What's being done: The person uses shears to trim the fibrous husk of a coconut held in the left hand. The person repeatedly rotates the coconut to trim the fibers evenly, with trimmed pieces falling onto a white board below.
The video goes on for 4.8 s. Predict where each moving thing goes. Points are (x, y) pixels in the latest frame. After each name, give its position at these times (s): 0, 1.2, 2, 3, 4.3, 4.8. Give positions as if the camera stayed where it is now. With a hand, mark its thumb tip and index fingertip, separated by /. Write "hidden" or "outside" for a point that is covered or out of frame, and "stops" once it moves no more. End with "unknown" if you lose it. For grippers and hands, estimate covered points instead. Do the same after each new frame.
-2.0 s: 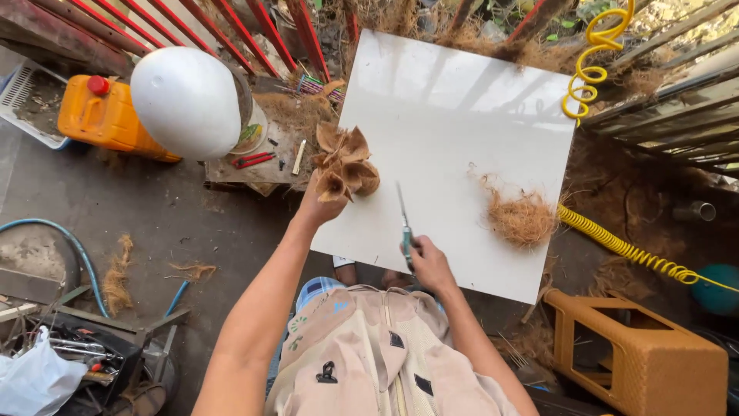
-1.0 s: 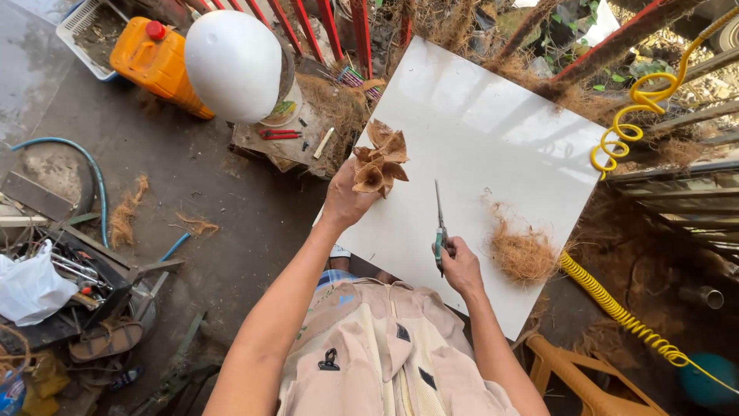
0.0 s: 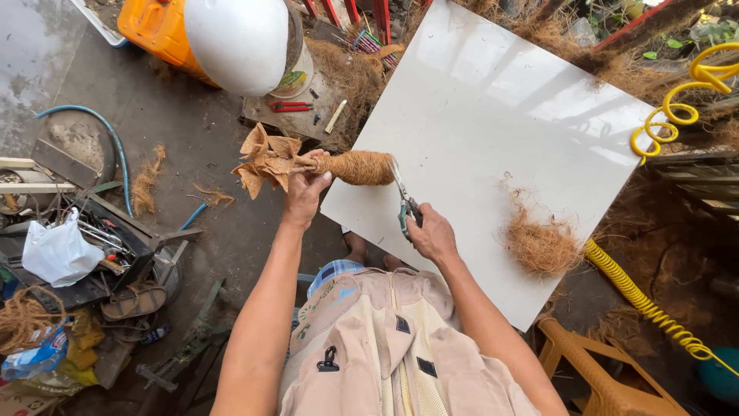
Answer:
coconut fiber vase with husk flowers: (323, 165) (333, 169) (348, 172) (352, 178) (354, 178) (359, 175)
green-handled shears: (405, 199) (403, 198) (397, 210) (401, 222) (411, 209) (408, 215)
left hand: (333, 173)/(323, 150) (344, 184)/(348, 156) (361, 179)/(363, 153) (359, 185)/(364, 165) (363, 179)/(378, 169) (367, 179)/(380, 166)
right hand: (407, 221)/(417, 220) (410, 222)/(416, 216) (405, 234)/(413, 226) (411, 250)/(418, 242) (422, 227)/(429, 221) (414, 238)/(420, 229)

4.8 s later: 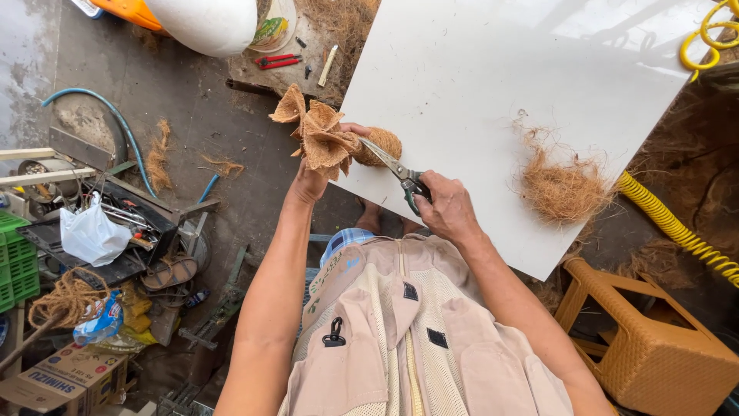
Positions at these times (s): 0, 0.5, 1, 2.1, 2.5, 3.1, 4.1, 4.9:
coconut fiber vase with husk flowers: (341, 140) (341, 160) (346, 185) (346, 208) (337, 201) (320, 179) (320, 167) (331, 158)
green-handled shears: (405, 176) (412, 183) (423, 181) (425, 173) (420, 181) (417, 179) (422, 164) (432, 162)
left hand: (349, 143)/(364, 125) (347, 166)/(343, 145) (355, 202)/(362, 166) (332, 216)/(358, 199) (326, 212)/(348, 191) (320, 175)/(327, 163) (325, 168)/(332, 152) (326, 166)/(346, 144)
right hand: (413, 200)/(419, 190) (417, 206)/(426, 201) (434, 203)/(439, 198) (441, 189)/(447, 186) (427, 201)/(434, 201) (424, 199)/(431, 198) (428, 188)/(432, 187) (431, 186)/(438, 187)

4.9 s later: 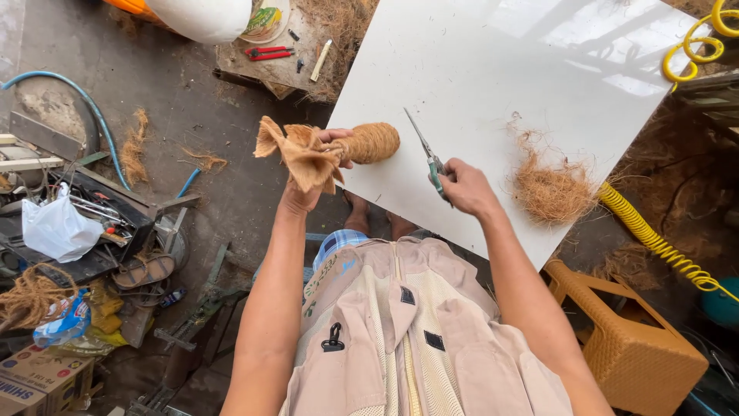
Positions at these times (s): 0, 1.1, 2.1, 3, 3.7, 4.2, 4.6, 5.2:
coconut fiber vase with husk flowers: (331, 149) (326, 120) (329, 110) (310, 112) (282, 83) (309, 71) (303, 62) (290, 62)
green-handled shears: (431, 157) (402, 155) (382, 149) (383, 141) (383, 135) (372, 145) (376, 132) (379, 133)
left hand: (327, 157)/(346, 135) (352, 126)/(313, 98) (320, 115)/(312, 84) (333, 105)/(322, 99) (297, 81)/(286, 70) (340, 70)/(326, 58) (335, 60)/(329, 57) (314, 59)/(316, 61)
right hand: (430, 181)/(435, 183) (402, 185)/(412, 178) (385, 177)/(397, 172) (388, 165)/(395, 167) (384, 156)/(394, 161) (359, 158)/(369, 166) (366, 153)/(375, 157) (372, 155)/(381, 161)

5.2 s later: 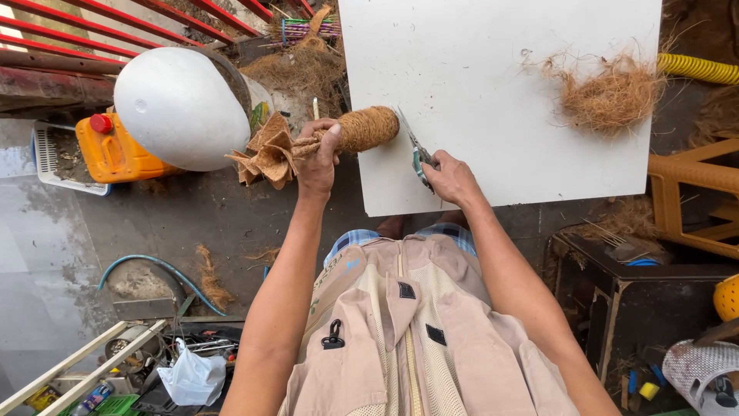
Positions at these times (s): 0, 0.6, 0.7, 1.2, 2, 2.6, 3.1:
coconut fiber vase with husk flowers: (318, 139) (322, 137) (325, 132) (339, 108) (362, 88) (365, 83) (343, 112)
green-handled shears: (417, 148) (405, 161) (400, 161) (393, 160) (425, 154) (451, 181) (417, 162)
left hand: (336, 123)/(337, 124) (340, 130)/(341, 118) (341, 127)/(342, 113) (362, 108)/(349, 94) (391, 109)/(368, 87) (369, 119)/(359, 93) (368, 138)/(352, 118)
right hand: (423, 171)/(432, 171) (407, 187)/(415, 179) (406, 187)/(413, 180) (391, 186)/(401, 182) (423, 176)/(431, 177) (447, 203)/(451, 199) (422, 184)/(432, 189)

